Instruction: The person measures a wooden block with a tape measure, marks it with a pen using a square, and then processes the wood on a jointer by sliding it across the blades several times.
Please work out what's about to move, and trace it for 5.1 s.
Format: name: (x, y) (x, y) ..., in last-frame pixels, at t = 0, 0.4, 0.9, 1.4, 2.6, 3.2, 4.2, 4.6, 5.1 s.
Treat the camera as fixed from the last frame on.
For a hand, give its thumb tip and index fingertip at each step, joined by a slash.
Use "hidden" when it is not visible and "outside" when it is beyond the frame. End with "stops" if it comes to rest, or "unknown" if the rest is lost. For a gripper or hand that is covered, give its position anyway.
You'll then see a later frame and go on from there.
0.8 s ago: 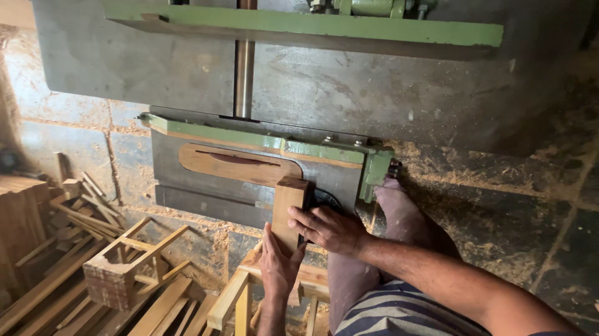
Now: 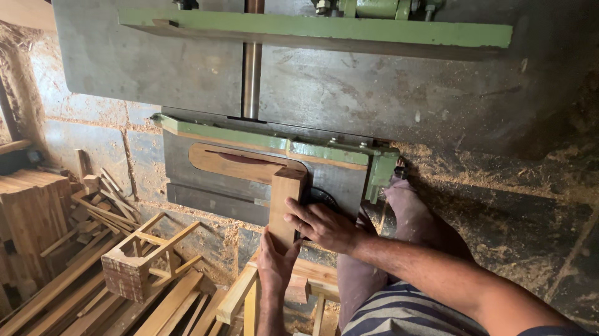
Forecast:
thick brown wooden block: (285, 205) (280, 204) (273, 203) (265, 201) (250, 190) (289, 272) outside outside outside
black miter gauge: (316, 202) (310, 198) (304, 197) (295, 197) (280, 188) (320, 184) (298, 183) stops
left hand: (300, 241)/(267, 225) (295, 239)/(263, 222) (289, 237)/(258, 221) (279, 235)/(254, 222) (265, 220)/(244, 212) (298, 303)/(285, 281) outside/(590, 277) outside outside
right hand: (307, 226)/(288, 212) (302, 224)/(282, 210) (294, 223)/(275, 209) (283, 220)/(264, 206) (265, 217)/(246, 198) (329, 196)/(320, 193) outside outside outside

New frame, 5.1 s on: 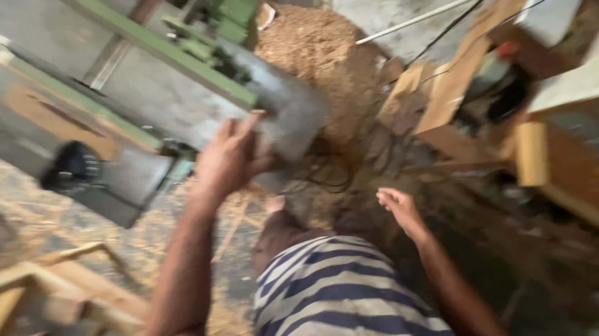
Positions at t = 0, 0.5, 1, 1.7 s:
yellowish wooden block: (532, 154) (532, 154) (543, 131) (342, 114)
left hand: (267, 165)/(255, 116) (264, 149)/(235, 114) (271, 164)/(240, 132) (268, 166)/(228, 136)
right hand: (381, 194)/(376, 190) (526, 160)/(542, 149) (535, 138)/(542, 138) (375, 144)/(363, 114)

